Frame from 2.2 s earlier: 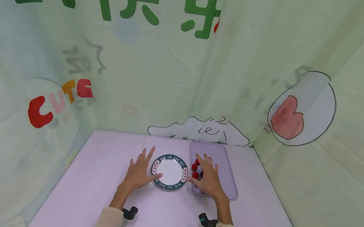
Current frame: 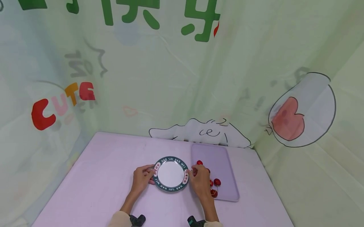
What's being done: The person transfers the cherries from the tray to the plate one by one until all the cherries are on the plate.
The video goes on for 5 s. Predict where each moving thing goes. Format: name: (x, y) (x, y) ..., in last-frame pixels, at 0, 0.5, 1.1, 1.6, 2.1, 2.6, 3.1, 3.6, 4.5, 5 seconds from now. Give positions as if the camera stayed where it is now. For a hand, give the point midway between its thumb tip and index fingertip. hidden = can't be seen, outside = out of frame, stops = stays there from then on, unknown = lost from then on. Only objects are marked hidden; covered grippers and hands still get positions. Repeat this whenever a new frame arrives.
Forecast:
pair of red cherries with stems: hidden hidden hidden (196, 173) (197, 174) (196, 173) (195, 173) (194, 173) (189, 173) (184, 174)
right hand: (197, 168) (197, 169) (200, 168) (207, 168) (210, 169) (211, 170) (211, 170) (212, 170) (206, 170) (202, 171)

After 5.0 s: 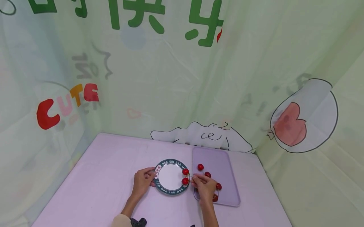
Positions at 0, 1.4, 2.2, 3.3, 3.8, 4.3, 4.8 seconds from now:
pair of red cherries with stems: (185, 177) (172, 179) (169, 179) (165, 179) stops
right hand: (203, 174) (190, 176) (185, 176) (182, 176) (181, 176) stops

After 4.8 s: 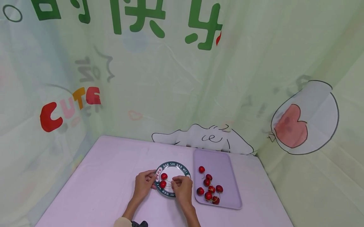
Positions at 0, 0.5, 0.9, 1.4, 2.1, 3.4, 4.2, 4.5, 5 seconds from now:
right hand: (180, 179) (180, 180) (183, 178) (190, 176) (200, 175) (226, 182) (222, 187) stops

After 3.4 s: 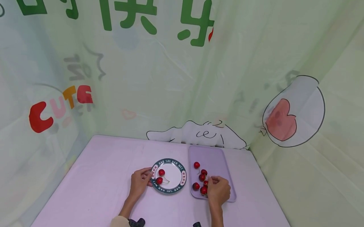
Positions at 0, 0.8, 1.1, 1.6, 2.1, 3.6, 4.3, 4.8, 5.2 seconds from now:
pair of red cherries with stems: (204, 180) (203, 180) (203, 179) (202, 179) (202, 180) (199, 176) (197, 177) stops
right hand: (220, 177) (217, 182) (216, 181) (216, 180) (216, 178) (217, 174) (214, 174) stops

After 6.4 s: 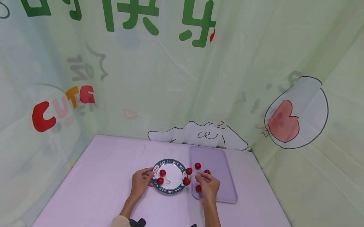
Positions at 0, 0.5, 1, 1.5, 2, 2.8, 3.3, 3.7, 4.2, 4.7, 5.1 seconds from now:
pair of red cherries with stems: (188, 176) (187, 176) (184, 176) (182, 177) (179, 177) (174, 179) (172, 180) (170, 181) stops
right hand: (206, 172) (205, 172) (203, 170) (200, 171) (196, 173) (192, 174) (190, 174) (188, 176) (187, 177) stops

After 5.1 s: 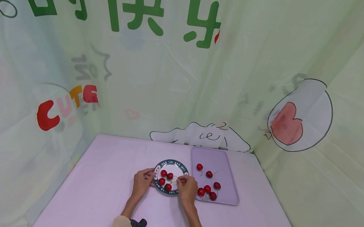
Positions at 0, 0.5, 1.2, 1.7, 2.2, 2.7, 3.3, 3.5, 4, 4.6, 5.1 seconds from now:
right hand: (186, 178) (185, 178) (185, 180) (186, 181) (190, 181) (197, 182) (206, 183) (208, 184) (208, 193) (210, 196) (211, 197)

